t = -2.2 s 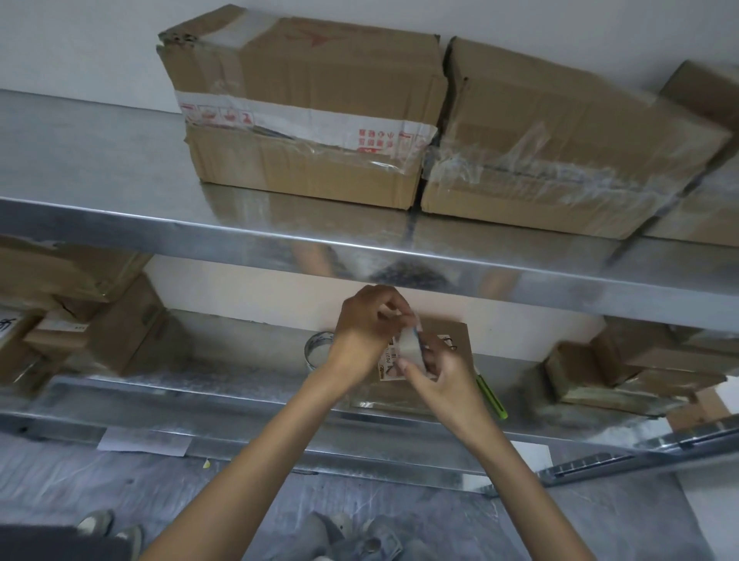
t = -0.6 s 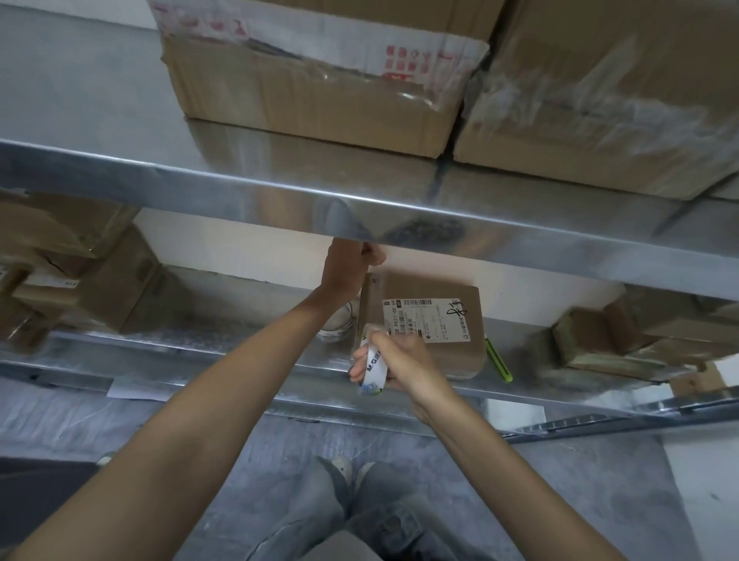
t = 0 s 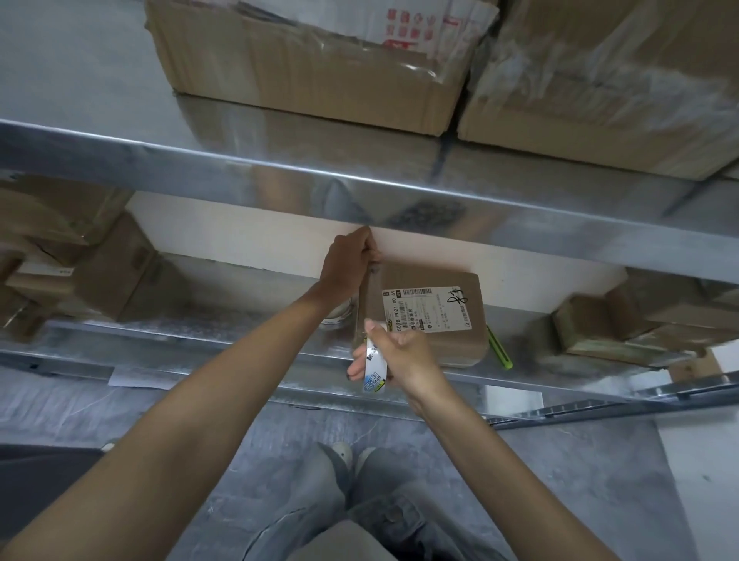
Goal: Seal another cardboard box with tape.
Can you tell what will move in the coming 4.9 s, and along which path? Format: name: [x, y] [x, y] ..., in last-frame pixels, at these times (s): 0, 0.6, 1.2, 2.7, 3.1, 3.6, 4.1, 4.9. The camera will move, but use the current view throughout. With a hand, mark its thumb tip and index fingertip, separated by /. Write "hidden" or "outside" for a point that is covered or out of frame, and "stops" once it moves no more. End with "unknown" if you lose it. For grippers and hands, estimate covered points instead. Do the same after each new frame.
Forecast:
small cardboard box with shipping label: [425, 312] [425, 312] [425, 312] [425, 312] [429, 319] [432, 322] [436, 326] [454, 336]
clear tape roll with white and blue core: [375, 362] [373, 367] [377, 367] [387, 387] [387, 386] [385, 389] [384, 391] [396, 357]
left hand: [369, 255]/[369, 260] [372, 254]/[376, 257] [373, 255]/[376, 263] [396, 300]/[381, 260] [403, 304]/[384, 265] [410, 316]/[387, 291] [403, 346]/[383, 298] [407, 290]/[384, 302]
right hand: [365, 323]/[352, 360] [370, 321]/[356, 366] [372, 325]/[358, 367] [375, 336]/[363, 377] [389, 370]/[366, 396] [382, 368]/[369, 403] [375, 394]/[362, 393] [394, 341]/[370, 375]

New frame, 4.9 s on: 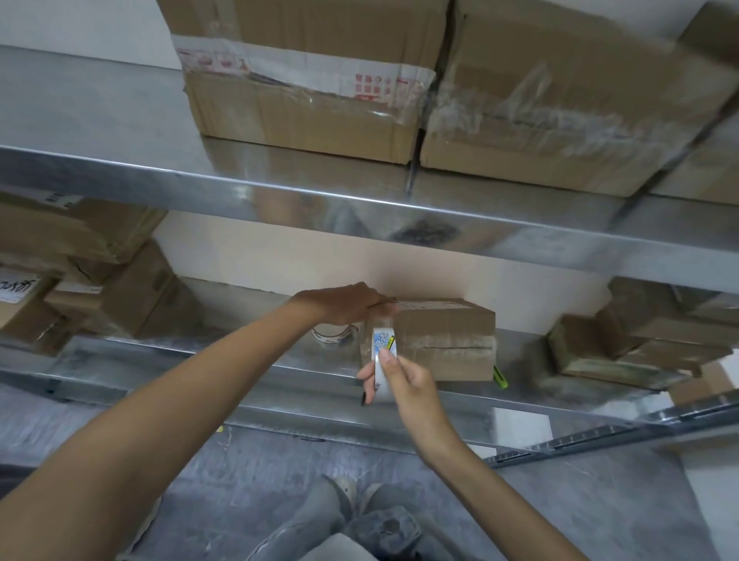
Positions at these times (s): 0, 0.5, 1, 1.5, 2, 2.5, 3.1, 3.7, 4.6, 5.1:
small cardboard box with shipping label: [434, 340] [428, 338] [427, 337] [421, 331] [427, 335] [429, 335] [429, 327] [437, 326] [432, 341] [426, 335]
clear tape roll with white and blue core: [385, 362] [377, 411] [377, 417] [384, 404] [385, 404] [385, 405] [381, 371] [378, 365] [386, 350] [379, 386]
left hand: [399, 306]/[379, 318] [397, 299]/[367, 307] [398, 296]/[363, 302] [392, 293]/[355, 295] [401, 322]/[388, 291] [412, 350]/[391, 288] [403, 323]/[398, 285] [414, 321]/[412, 285] [411, 308]/[407, 301] [412, 295]/[394, 298]
right hand: [383, 348]/[360, 379] [379, 372]/[359, 420] [377, 377]/[360, 424] [379, 365]/[365, 411] [374, 362]/[368, 407] [376, 365]/[369, 405] [376, 360]/[358, 382] [374, 352]/[352, 384] [387, 332]/[369, 366] [378, 354]/[363, 396]

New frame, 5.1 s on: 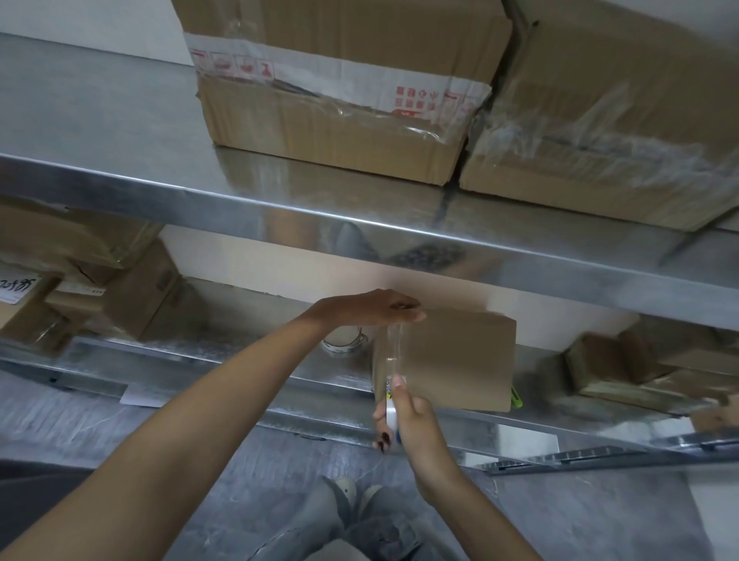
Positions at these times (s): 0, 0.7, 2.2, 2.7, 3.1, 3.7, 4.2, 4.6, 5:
clear tape roll with white and blue core: [394, 411] [388, 443] [396, 413] [393, 413] [398, 408] [401, 418] [398, 423] [397, 417] [401, 407]
left hand: [430, 311]/[409, 311] [432, 309]/[409, 307] [414, 335]/[411, 303] [403, 381]/[414, 302] [415, 365]/[416, 307] [415, 327]/[416, 318] [419, 315]/[419, 319] [425, 306]/[419, 316] [428, 313]/[410, 299]
right hand: [393, 375]/[376, 422] [391, 397]/[375, 447] [393, 359]/[378, 401] [374, 381]/[372, 408] [379, 389]/[373, 417] [400, 374]/[387, 411] [394, 373]/[384, 417] [391, 366]/[382, 409] [387, 355]/[383, 396]

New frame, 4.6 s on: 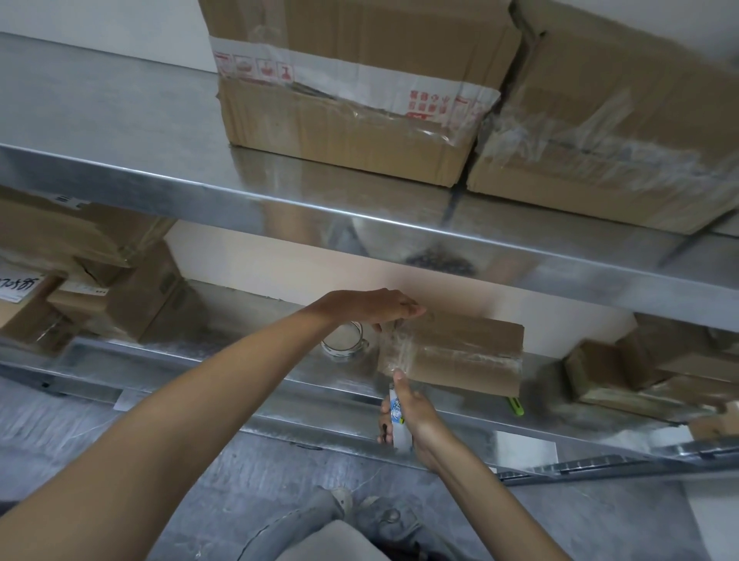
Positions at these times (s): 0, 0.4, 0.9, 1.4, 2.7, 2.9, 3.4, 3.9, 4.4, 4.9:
clear tape roll with white and blue core: [400, 420] [404, 410] [390, 388] [389, 397] [384, 396] [386, 402] [400, 405] [396, 394] stops
green utility knife: [516, 406] [516, 406] [516, 406] [516, 406] [516, 406] [516, 406] [516, 406] [516, 406] [534, 374] [554, 339]
left hand: [428, 310]/[421, 320] [430, 317]/[412, 304] [429, 320]/[406, 303] [429, 316]/[405, 301] [399, 355]/[397, 360] [396, 361]/[399, 366] [415, 373]/[412, 366] [409, 367]/[410, 360] [404, 363]/[405, 361] [406, 358]/[406, 356]
right hand: [393, 369]/[384, 412] [390, 358]/[386, 399] [376, 382]/[366, 400] [386, 378]/[372, 402] [405, 327]/[408, 299] [403, 327]/[400, 296] [423, 310]/[417, 298] [544, 343]/[534, 336] [507, 377]/[506, 377] [548, 351]/[536, 344]

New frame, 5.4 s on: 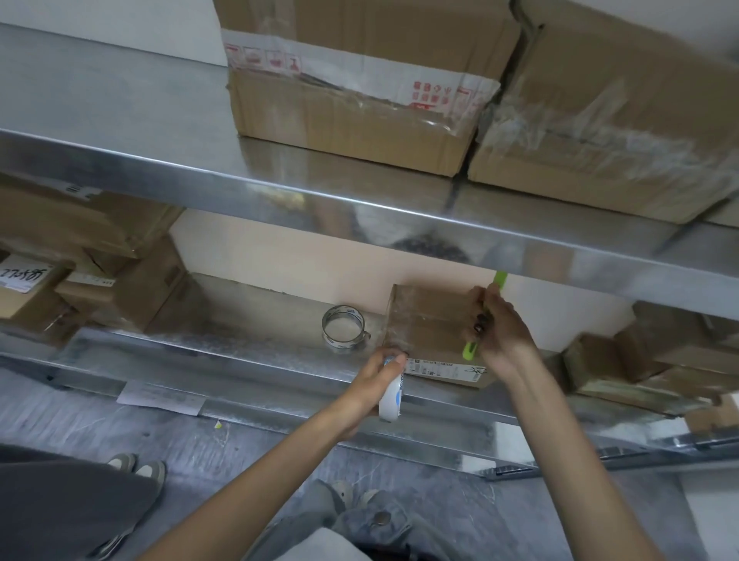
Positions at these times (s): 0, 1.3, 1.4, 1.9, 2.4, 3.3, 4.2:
green utility knife: [484, 316] [437, 327] [436, 329] [441, 333] [438, 338] [392, 328] [435, 311]
left hand: [406, 356]/[407, 360] [405, 361]/[411, 365] [403, 360]/[411, 364] [406, 361]/[413, 364] [407, 362]/[414, 367] [403, 355]/[406, 350] [427, 363]/[432, 362]
right hand: [489, 285]/[473, 297] [421, 329]/[412, 347] [418, 333]/[414, 343] [425, 339]/[425, 351] [423, 347]/[423, 352] [398, 341]/[394, 310] [427, 314]/[439, 334]

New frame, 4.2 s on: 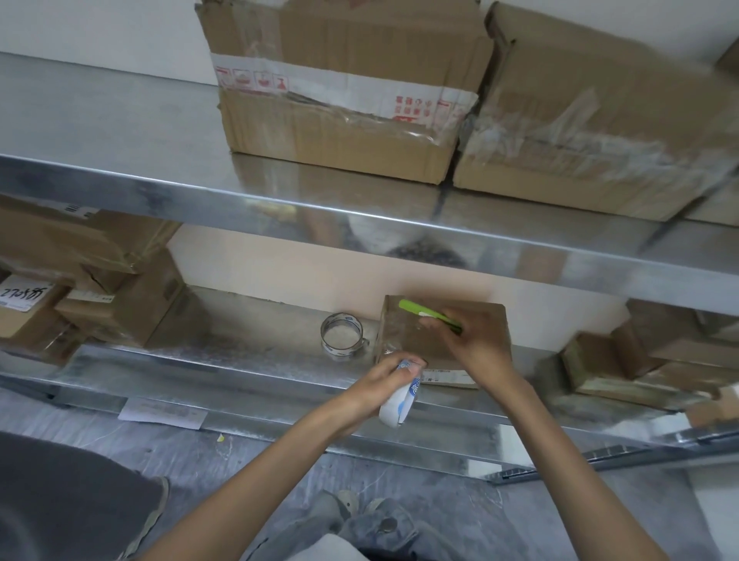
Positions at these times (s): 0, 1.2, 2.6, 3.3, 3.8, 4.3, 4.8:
clear tape roll with white and blue core: [400, 394] [423, 385] [409, 320] [405, 326] [414, 329] [432, 327] [489, 322]
green utility knife: [430, 315] [532, 385] stops
left hand: [424, 367]/[430, 366] [445, 357]/[455, 354] [441, 321]/[422, 291] [448, 350]/[419, 295] [449, 351]/[427, 302] [462, 351]/[439, 291] [413, 358]/[419, 304]
right hand: [423, 319]/[435, 338] [547, 329]/[531, 322] [445, 316]/[443, 312] [427, 317]/[435, 314] [426, 325]/[431, 300] [441, 309]/[431, 318] [480, 321]/[496, 336]

